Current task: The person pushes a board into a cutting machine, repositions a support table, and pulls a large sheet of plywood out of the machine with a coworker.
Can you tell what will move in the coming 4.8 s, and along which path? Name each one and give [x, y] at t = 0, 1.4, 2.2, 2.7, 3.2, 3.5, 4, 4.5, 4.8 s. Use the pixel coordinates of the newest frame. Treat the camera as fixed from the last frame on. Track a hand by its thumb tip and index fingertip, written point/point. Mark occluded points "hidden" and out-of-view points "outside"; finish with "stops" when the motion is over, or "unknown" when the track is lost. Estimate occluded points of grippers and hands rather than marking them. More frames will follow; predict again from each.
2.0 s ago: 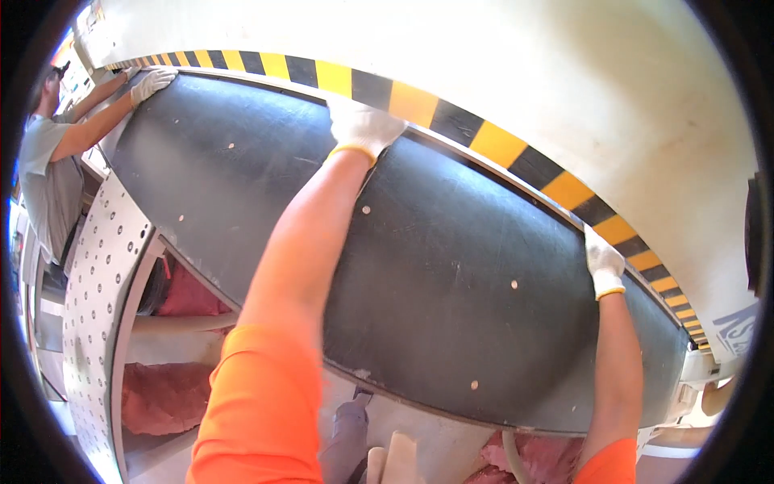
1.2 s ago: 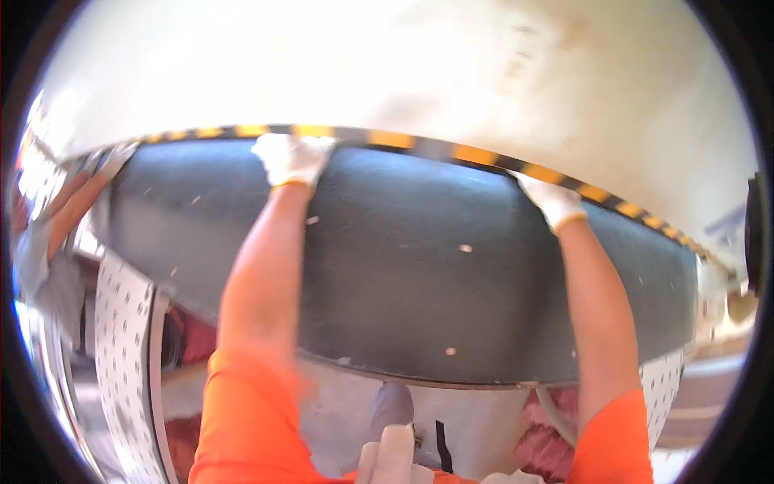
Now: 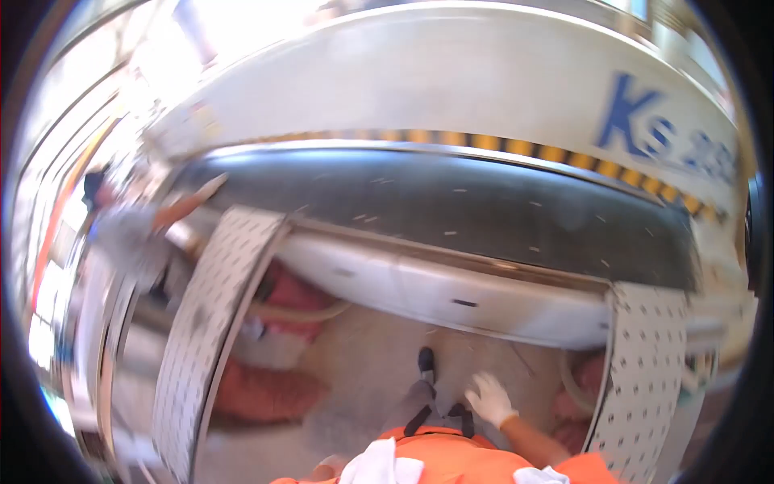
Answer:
left hand: [349, 459]/[350, 452] [356, 473]/[361, 473] [384, 467]/[387, 466] [399, 450]/[400, 450] [412, 464]/[415, 464] [405, 460]/[409, 461] [400, 460]/[403, 461] [406, 459]/[408, 459] [407, 461]/[409, 462]
right hand: [463, 391]/[471, 375] [443, 412]/[451, 406] [469, 398]/[474, 395] [495, 379]/[501, 376] [480, 370]/[484, 366] [479, 378]/[483, 374] stops

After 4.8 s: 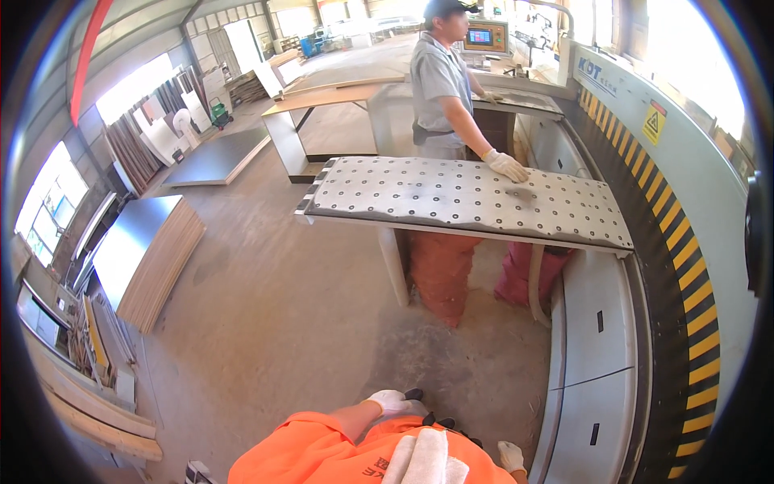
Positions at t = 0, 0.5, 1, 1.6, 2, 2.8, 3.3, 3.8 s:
left hand: [410, 405]/[403, 404] [410, 401]/[402, 401] [397, 398]/[391, 397] [289, 404]/[288, 407] [271, 343]/[273, 350] [320, 141]/[320, 139] [368, 108]/[366, 100] [351, 110]/[352, 104]
right hand: [502, 443]/[500, 444] [493, 445]/[492, 445] [483, 442]/[481, 444] [378, 317]/[380, 313] [394, 221]/[394, 216] [394, 177]/[404, 179] [434, 96]/[439, 94] [447, 62]/[450, 63]

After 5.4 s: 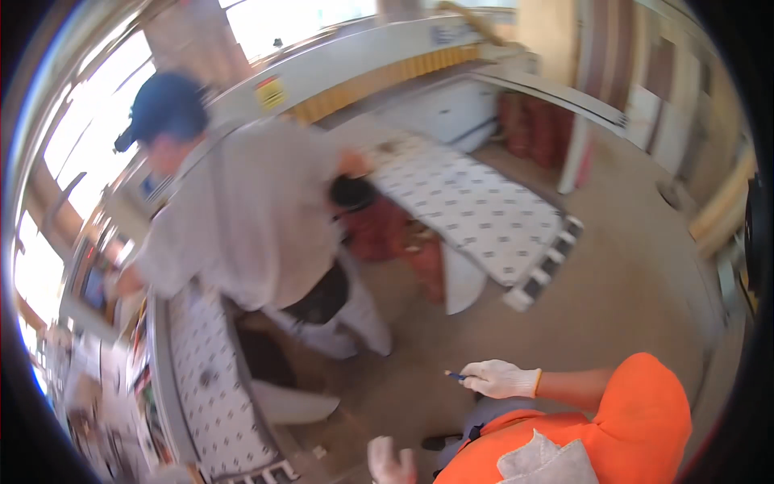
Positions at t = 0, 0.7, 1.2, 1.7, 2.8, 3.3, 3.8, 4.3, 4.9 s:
red marker pen: [458, 375] [628, 303] [654, 247] [603, 215] hidden hidden hidden hidden hidden
left hand: [400, 452]/[384, 442] [641, 280]/[639, 287] [657, 221]/[656, 230] [602, 188]/[598, 191] [572, 202]/[573, 211] [555, 191]/[557, 200] [554, 203]/[557, 212] [555, 213]/[558, 221] [546, 172]/[542, 180]
right hand: [467, 384]/[467, 382] [646, 294]/[641, 294] [665, 236]/[663, 241] [632, 166]/[627, 166] [550, 117]/[545, 121] [534, 103]/[529, 104] [529, 101]/[523, 103] [532, 102]/[527, 104] [497, 94]/[495, 103]

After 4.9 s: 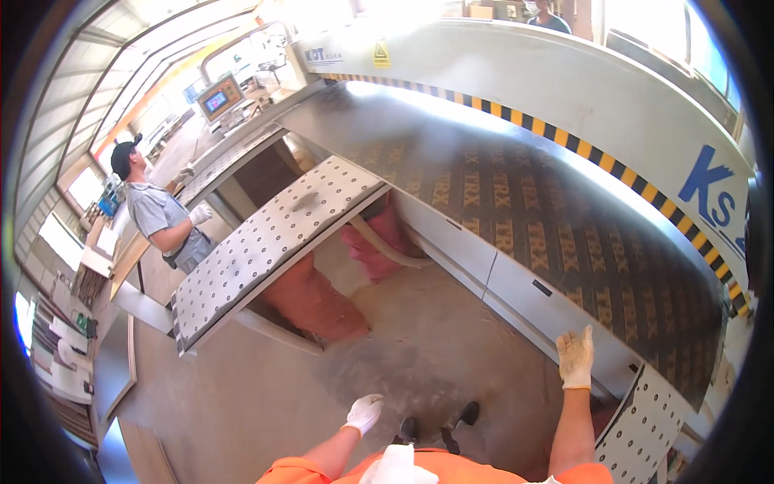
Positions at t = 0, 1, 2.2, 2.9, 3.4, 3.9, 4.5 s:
large dark TRX plywood sheet: [520, 200] [346, 302] [430, 256] [447, 293] [484, 263] [663, 187] hidden
red marker pen: hidden [339, 418] hidden [303, 380] hidden hidden hidden
left hand: [382, 400]/[382, 394] [335, 381]/[324, 378] [317, 373]/[317, 375] [314, 348]/[309, 353] [376, 354]/[378, 361] [650, 261]/[657, 242] [720, 361]/[723, 347]
right hand: [593, 328]/[577, 330] outside [466, 479]/outside [462, 463]/[453, 463] [482, 415]/[483, 415] [669, 344]/[668, 342] unknown

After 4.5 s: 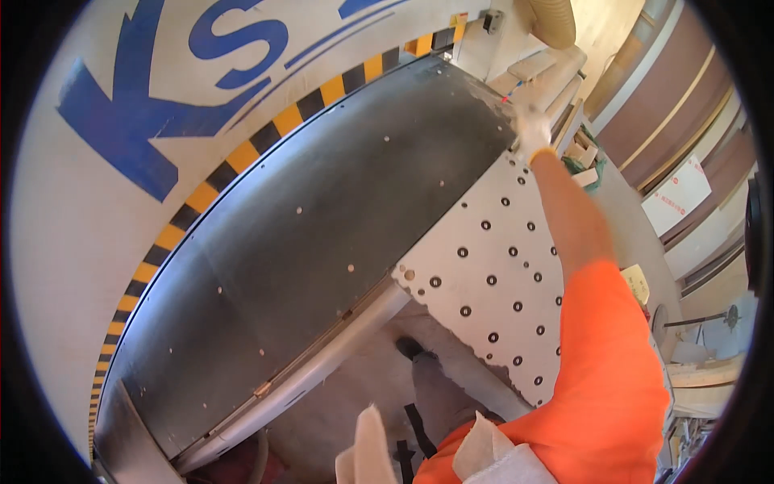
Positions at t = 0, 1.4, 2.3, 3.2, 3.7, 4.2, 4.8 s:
large dark TRX plywood sheet: [127, 442] hidden hidden hidden hidden outside outside

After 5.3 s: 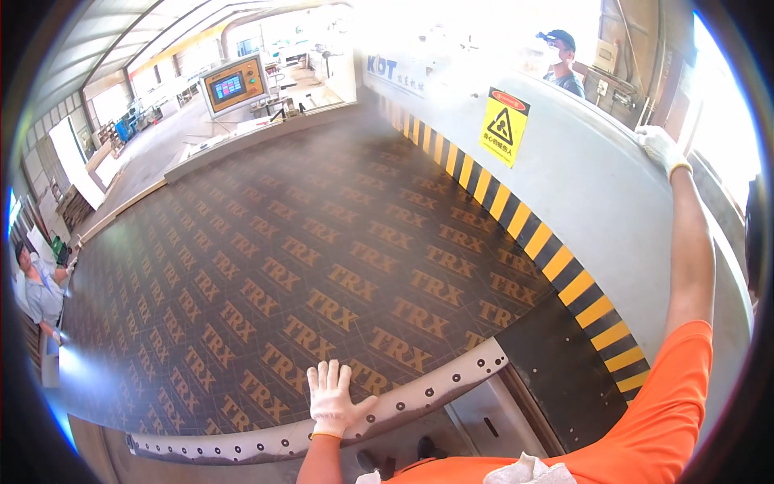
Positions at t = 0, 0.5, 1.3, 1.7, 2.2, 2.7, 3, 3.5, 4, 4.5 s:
left hand: [372, 399]/[346, 370] [401, 429]/[372, 402] unknown
right hand: [639, 141]/[636, 141] [670, 163]/[671, 148] unknown

